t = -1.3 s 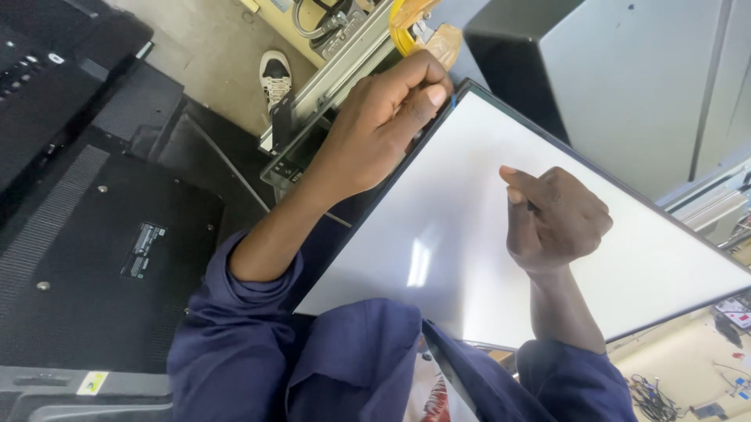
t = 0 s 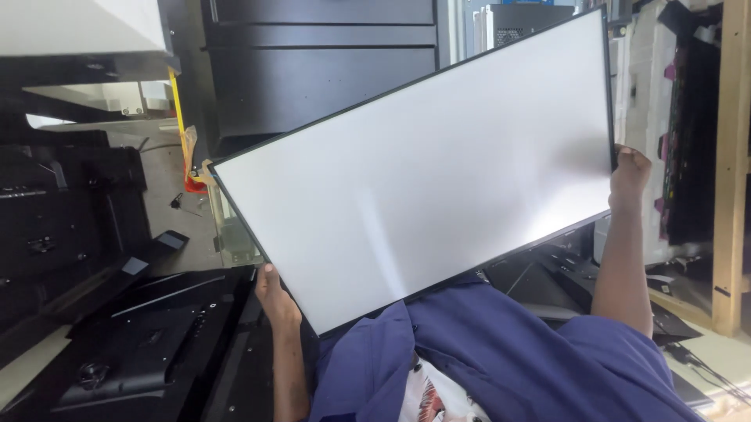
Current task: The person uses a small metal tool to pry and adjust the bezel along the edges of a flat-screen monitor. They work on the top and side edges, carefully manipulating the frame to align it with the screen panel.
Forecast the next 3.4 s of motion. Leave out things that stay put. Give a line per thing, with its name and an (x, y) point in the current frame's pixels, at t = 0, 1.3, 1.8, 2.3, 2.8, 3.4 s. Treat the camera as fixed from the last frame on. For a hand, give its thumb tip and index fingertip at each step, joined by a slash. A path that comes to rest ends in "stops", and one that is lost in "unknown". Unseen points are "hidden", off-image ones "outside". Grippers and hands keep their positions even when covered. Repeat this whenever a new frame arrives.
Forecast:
white monitor panel with black bezel: (428, 182) (470, 48) (461, 38) (472, 51) stops
left hand: (268, 264)/(280, 263) (238, 51)/(242, 62) (239, 36)/(249, 34) (289, 83)/(267, 49) (446, 222)/(450, 220) (401, 257)/(400, 249)
right hand: (628, 150)/(613, 145) (668, 89)/(655, 80) (662, 72)/(652, 72) (713, 101)/(688, 96) (685, 192)/(663, 180) (400, 241)/(401, 229)

